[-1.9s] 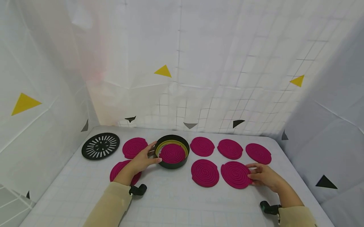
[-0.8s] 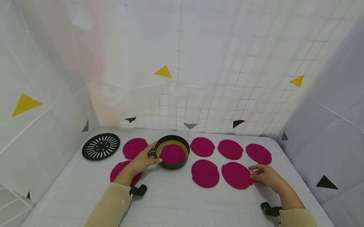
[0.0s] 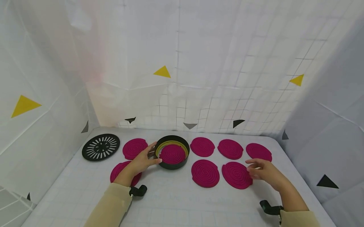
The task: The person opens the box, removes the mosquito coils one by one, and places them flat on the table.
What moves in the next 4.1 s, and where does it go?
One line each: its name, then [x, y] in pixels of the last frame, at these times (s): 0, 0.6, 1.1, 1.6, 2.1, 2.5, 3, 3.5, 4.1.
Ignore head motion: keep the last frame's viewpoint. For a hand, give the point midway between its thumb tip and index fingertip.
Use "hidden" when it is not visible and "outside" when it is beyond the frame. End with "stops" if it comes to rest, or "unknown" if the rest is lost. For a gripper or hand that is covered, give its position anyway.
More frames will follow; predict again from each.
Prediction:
right hand: [250, 166] [239, 159] [225, 154] [213, 151] [202, 148] [193, 146] [186, 145] [181, 144] [175, 145]

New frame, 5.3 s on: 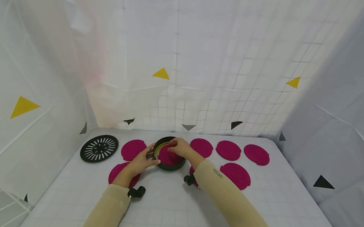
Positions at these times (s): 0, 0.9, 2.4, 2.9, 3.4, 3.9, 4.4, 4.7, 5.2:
magenta mosquito coil: [170, 155] [171, 154] [171, 151] [175, 149] [182, 146] [193, 148] [202, 153] [207, 156] [216, 161]
right hand: [172, 147] [175, 143] [177, 142] [182, 139] [191, 137] [202, 139] [212, 144] [217, 147] [227, 152]

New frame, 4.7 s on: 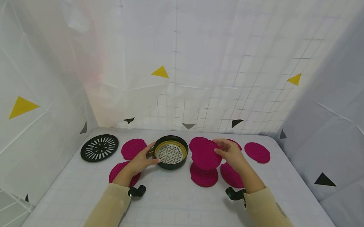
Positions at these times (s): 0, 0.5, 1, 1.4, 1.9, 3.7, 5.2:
magenta mosquito coil: [207, 155] [216, 160] [230, 166] [243, 172] [256, 174] [270, 176] [270, 178]
right hand: [217, 146] [227, 151] [241, 156] [255, 162] [269, 166] [284, 172] [285, 175]

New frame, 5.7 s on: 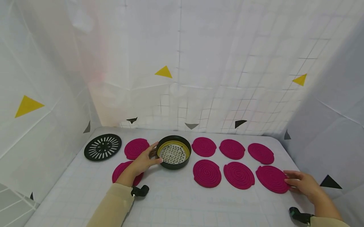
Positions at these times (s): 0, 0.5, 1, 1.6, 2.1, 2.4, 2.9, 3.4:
right hand: [289, 176] [290, 176] [290, 173] [286, 168] [279, 164] [277, 161] [275, 154] unknown

